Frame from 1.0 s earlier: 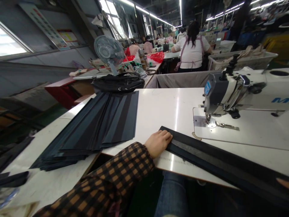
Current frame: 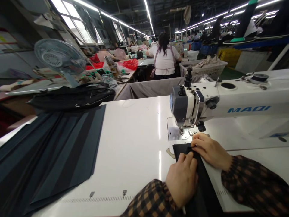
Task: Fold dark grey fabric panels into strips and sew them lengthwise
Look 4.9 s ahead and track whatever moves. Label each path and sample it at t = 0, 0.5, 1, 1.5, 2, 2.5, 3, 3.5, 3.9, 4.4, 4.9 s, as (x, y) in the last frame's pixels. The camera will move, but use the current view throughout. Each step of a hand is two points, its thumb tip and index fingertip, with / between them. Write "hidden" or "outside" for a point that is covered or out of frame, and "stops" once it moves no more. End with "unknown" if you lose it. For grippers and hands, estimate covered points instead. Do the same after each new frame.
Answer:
dark grey fabric panel: (202, 190) (198, 188) (196, 171) (197, 173) (197, 205) (201, 211) (199, 208) (203, 213) (200, 211) (198, 208) (197, 208)
left hand: (195, 172)/(197, 165) (192, 170)/(195, 164) (194, 168)/(192, 159) (192, 169)/(193, 160) (187, 173)/(185, 169) (186, 168)/(186, 175) (185, 168)/(186, 171) (181, 178)/(181, 161) (182, 172)/(181, 156) (183, 167)/(183, 152) (187, 163)/(186, 153)
right hand: (195, 148)/(193, 148) (192, 146)/(189, 146) (190, 148)/(188, 149) (191, 149)/(190, 147) (194, 176)/(188, 158) (195, 175)/(187, 160) (194, 177)/(185, 160) (193, 177)/(185, 158) stops

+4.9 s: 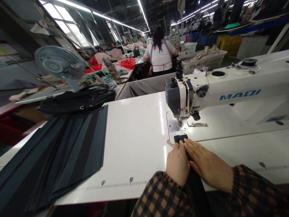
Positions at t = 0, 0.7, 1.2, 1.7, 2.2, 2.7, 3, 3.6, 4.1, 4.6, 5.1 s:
dark grey fabric panel: (195, 188) (192, 169) (191, 162) (192, 161) (194, 166) (192, 164) (197, 173) (202, 182) (197, 162) (197, 158) (196, 168)
left hand: (185, 151)/(184, 143) (182, 141)/(182, 134) (183, 137)/(183, 130) (182, 133)/(183, 131) (183, 142)/(185, 134) (181, 133)/(182, 131) (196, 197)/(195, 194) (201, 210)/(200, 192) (188, 148)/(183, 139) (185, 151)/(184, 138) (187, 145)/(187, 137)
right hand: (191, 162)/(183, 146) (189, 150)/(181, 136) (189, 143)/(181, 131) (188, 142)/(181, 130) (190, 146)/(183, 135) (190, 146)/(184, 136) (214, 207)/(210, 185) outside/(210, 209) (212, 161)/(206, 149) (195, 150)/(187, 136) (194, 155)/(185, 142)

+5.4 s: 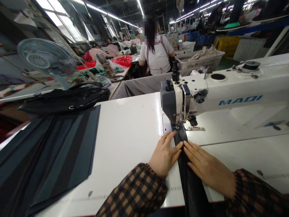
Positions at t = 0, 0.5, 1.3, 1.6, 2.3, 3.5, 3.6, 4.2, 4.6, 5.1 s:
dark grey fabric panel: (187, 169) (184, 161) (186, 156) (183, 155) (180, 144) (180, 136) (180, 134) (179, 131) (179, 132) (182, 138)
left hand: (181, 152)/(184, 143) (179, 149)/(181, 138) (179, 151)/(178, 139) (180, 146)/(184, 142) (177, 149)/(180, 136) (178, 147)/(180, 135) (178, 148)/(180, 135) (179, 148)/(183, 137) (182, 157)/(186, 143) (179, 165)/(187, 150)
right hand: (190, 164)/(183, 149) (186, 156)/(180, 142) (188, 156)/(181, 143) (185, 157)/(181, 144) (183, 154)/(179, 140) (188, 154)/(178, 139) (188, 156)/(179, 141) (185, 158)/(179, 143) (187, 163)/(182, 144) (194, 166)/(188, 161)

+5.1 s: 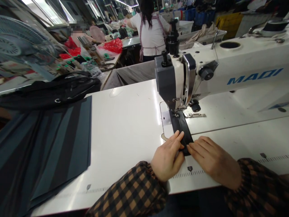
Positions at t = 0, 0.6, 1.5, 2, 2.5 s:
dark grey fabric panel: (181, 127) (180, 125) (176, 117) (176, 118) (174, 115)
left hand: (179, 154)/(186, 139) (185, 156)/(187, 153) (177, 135)/(182, 128) (173, 130)/(179, 126) (170, 125)/(176, 120)
right hand: (195, 155)/(188, 149) (194, 155)/(187, 151) (185, 133)/(180, 132) (188, 129)/(180, 128) (186, 123)/(179, 122)

